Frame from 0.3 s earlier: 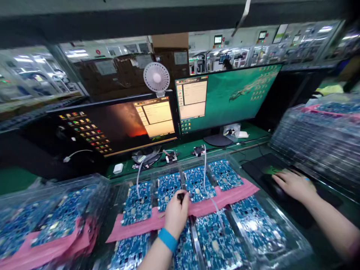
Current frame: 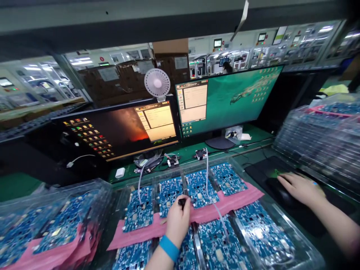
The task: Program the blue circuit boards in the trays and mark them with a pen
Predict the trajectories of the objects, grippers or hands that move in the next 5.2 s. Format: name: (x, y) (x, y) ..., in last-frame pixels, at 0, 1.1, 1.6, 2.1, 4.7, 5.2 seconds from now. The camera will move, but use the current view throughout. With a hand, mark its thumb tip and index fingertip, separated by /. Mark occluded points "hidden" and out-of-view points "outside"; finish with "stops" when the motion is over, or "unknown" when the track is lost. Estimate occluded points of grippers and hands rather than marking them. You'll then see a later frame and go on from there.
right hand: (278, 179)/(279, 177) (283, 177)/(284, 174) (281, 175)/(281, 172) (283, 172)/(285, 169) (282, 167)/(287, 165) unknown

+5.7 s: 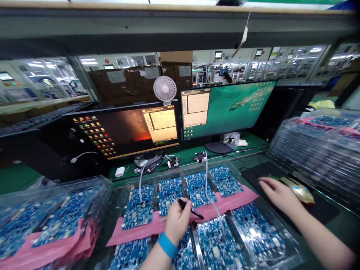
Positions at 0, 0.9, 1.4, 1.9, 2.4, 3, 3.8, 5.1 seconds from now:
black marker pen: (191, 210) (210, 222) (216, 226) (215, 224) (215, 224) (214, 222) (209, 220) (197, 216)
black pen cap: (182, 203) (210, 221) (216, 226) (215, 224) (215, 224) (214, 222) (209, 219) (192, 208)
left hand: (190, 200)/(192, 207) (216, 226)/(210, 227) (221, 230)/(213, 231) (220, 228)/(212, 229) (220, 228)/(212, 228) (219, 227)/(211, 227) (216, 224)/(210, 227) (198, 209)/(198, 216)

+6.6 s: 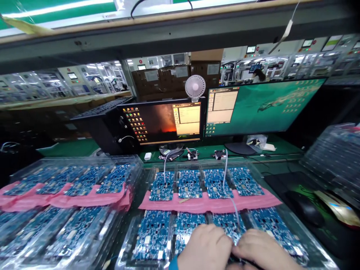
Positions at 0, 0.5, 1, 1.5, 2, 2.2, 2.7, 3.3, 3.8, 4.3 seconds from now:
black marker pen: (235, 259) (265, 249) (172, 189) (171, 192) (189, 187) (193, 190) (189, 200) (181, 210) (176, 213) (179, 217)
black pen cap: (197, 219) (185, 217) (179, 210) (175, 204) (172, 200) (166, 196) (171, 206) hidden hidden hidden
grey programming cable with black connector: (165, 165) (165, 165) (165, 165) (165, 165) (165, 165) (165, 165) (165, 165) (165, 168) (166, 167) (154, 174)
left hand: outside/(228, 249) (188, 223)/(188, 224) (167, 208)/(171, 207) (167, 210)/(172, 207) (171, 202)/(172, 202) (168, 197)/(170, 193) (175, 208)/(179, 205) (166, 190)/(166, 188) (168, 186)/(165, 188) (154, 195)/(153, 203)
right hand: (243, 268)/(233, 259) (231, 223)/(219, 225) (164, 190)/(163, 192) (165, 191)/(163, 194) (182, 181)/(181, 187) (191, 182)/(189, 187) (184, 192)/(177, 194) (174, 203)/(171, 199) (172, 210)/(169, 204) (174, 215)/(171, 206)

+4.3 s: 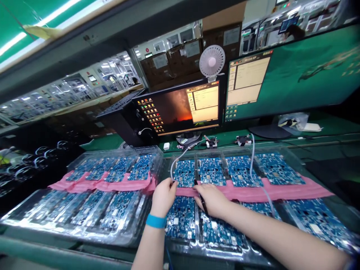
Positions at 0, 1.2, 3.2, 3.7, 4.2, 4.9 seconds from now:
black marker pen: (202, 201) (235, 244) hidden hidden (346, 214) outside
grey programming cable with black connector: (174, 162) (192, 171) stops
left hand: (177, 181)/(176, 188) (184, 210)/(182, 219) (188, 210)/(184, 214) (188, 209)/(184, 214) (189, 216)/(185, 208) outside/(245, 262)
right hand: (197, 199)/(194, 191) (228, 245)/(216, 229) unknown

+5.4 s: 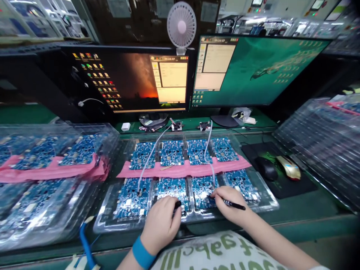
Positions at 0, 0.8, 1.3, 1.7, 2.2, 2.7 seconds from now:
black marker pen: (228, 202) (213, 195) (137, 205) (135, 208) (193, 193) (206, 199)
black pen cap: (177, 205) (176, 224) (173, 224) (171, 224) (168, 224) (172, 216)
left hand: (179, 209)/(180, 205) (178, 228)/(179, 220) (181, 239)/(178, 227) (181, 240)/(178, 228) (171, 228)/(171, 218) (175, 219)/(176, 208)
right hand: (217, 196)/(212, 201) (198, 188)/(196, 189) (129, 210)/(131, 212) (129, 211)/(131, 212) (187, 183)/(187, 193) (197, 190)/(197, 201)

